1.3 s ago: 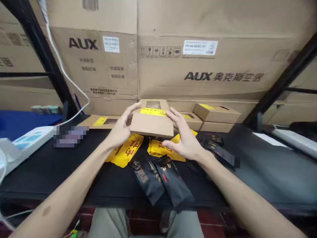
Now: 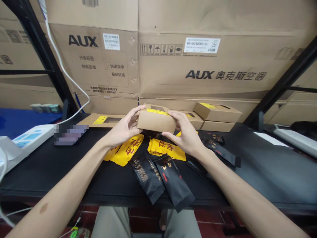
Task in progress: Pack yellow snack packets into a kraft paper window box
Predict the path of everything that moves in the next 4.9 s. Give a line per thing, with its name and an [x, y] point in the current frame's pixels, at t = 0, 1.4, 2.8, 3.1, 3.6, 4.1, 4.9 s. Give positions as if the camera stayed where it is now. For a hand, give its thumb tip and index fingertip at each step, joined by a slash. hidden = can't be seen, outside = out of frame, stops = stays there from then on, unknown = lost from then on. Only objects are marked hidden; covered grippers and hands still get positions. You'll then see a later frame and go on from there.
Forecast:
kraft paper window box: [157, 119] [157, 120] [156, 120] [156, 120] [156, 120] [157, 119] [142, 106]
left hand: [146, 131]/[147, 106] [148, 132]/[147, 106] [149, 127]/[147, 106] [149, 131]/[146, 106] [147, 130]/[146, 107] [148, 126]/[147, 107] [139, 113]/[130, 104]
right hand: [162, 133]/[166, 113] [164, 133]/[164, 113] [163, 133]/[166, 112] [163, 133]/[166, 113] [162, 134]/[165, 114] [160, 136]/[165, 115] [161, 135]/[160, 119]

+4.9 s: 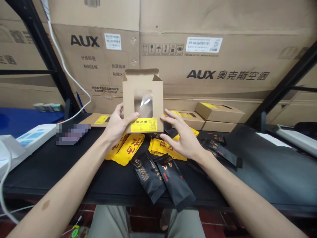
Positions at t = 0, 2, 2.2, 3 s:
kraft paper window box: [143, 106] [78, 129] stops
yellow snack packets with red characters: [167, 149] [163, 139] [164, 137] [160, 131]
left hand: [140, 113]/[132, 104] [86, 141]/[70, 129] unknown
right hand: [162, 135]/[161, 119] [172, 139]/[167, 133] [172, 133]/[170, 132] [170, 135]/[168, 129]

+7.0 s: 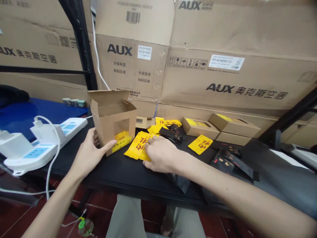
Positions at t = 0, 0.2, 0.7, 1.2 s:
yellow snack packets with red characters: [147, 151] [154, 144] [170, 126] [175, 133]
right hand: [144, 162]/[149, 152] [150, 147]/[150, 148] [191, 115]/[186, 120] [189, 133]/[190, 123]

